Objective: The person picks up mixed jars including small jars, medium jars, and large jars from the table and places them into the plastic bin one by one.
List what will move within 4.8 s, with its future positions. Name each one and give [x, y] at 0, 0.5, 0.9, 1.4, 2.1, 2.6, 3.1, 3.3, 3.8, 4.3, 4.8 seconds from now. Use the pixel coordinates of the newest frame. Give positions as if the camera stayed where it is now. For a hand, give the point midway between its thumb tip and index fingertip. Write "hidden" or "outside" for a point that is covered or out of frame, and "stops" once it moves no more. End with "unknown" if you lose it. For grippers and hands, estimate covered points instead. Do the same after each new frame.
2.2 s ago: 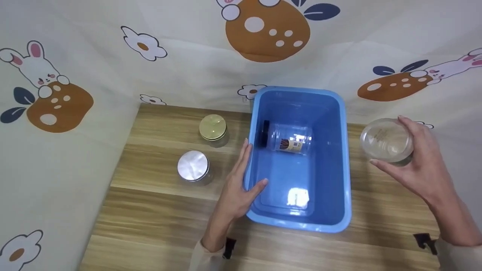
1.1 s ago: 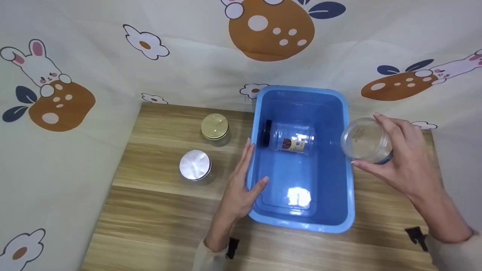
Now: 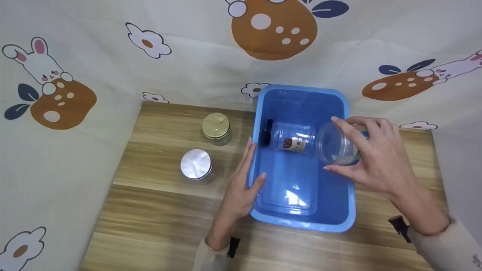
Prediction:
clear plastic jar with teal barcode label: [338, 145] [322, 146] [316, 147] [305, 153] [304, 167] [299, 172] [294, 179] [293, 182] [290, 184] [289, 188] [290, 190]
right hand: [327, 148] [306, 151] [300, 152] [289, 158] [281, 168] [276, 172] [272, 180] [273, 184] [268, 183] stops

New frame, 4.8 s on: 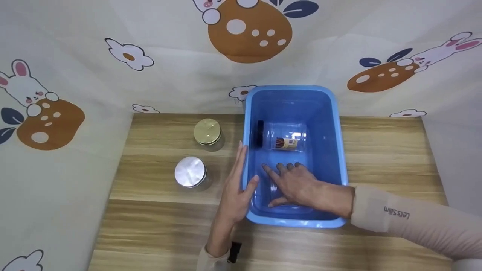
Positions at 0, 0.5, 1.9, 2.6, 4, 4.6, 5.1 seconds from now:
right hand: [263, 188] [262, 189] [264, 176] [273, 170] [293, 161] [315, 153] [325, 149]

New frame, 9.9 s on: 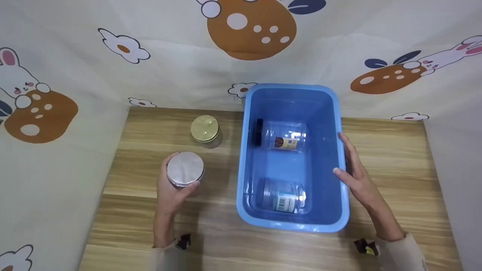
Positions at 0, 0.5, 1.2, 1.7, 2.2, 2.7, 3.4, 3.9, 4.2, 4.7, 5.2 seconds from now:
clear jar with silver lid: [185, 172] [188, 172] [192, 169] [199, 166] [207, 166] [214, 161] [231, 153] [246, 147] [251, 146] [269, 146] [280, 150]
left hand: [186, 171] [191, 172] [195, 168] [202, 164] [207, 162] [216, 157] [237, 151] [259, 146] [265, 145] [287, 144] [298, 151]

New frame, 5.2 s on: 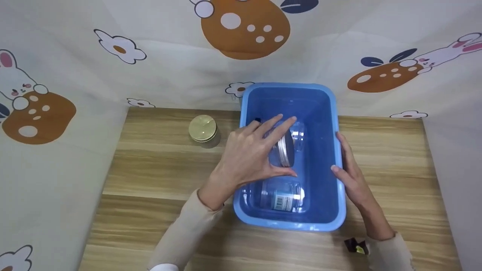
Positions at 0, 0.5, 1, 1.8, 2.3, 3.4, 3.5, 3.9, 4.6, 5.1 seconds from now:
clear jar with silver lid: [276, 149] [280, 155] [281, 159] [280, 164] [278, 165] [274, 165] stops
left hand: [294, 150] [300, 156] [302, 160] [303, 164] [300, 163] [303, 166] stops

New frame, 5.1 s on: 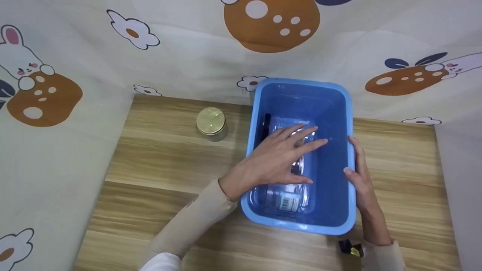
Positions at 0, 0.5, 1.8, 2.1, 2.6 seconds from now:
left hand: [318, 164] [308, 159] [277, 139] [264, 129] [252, 125]

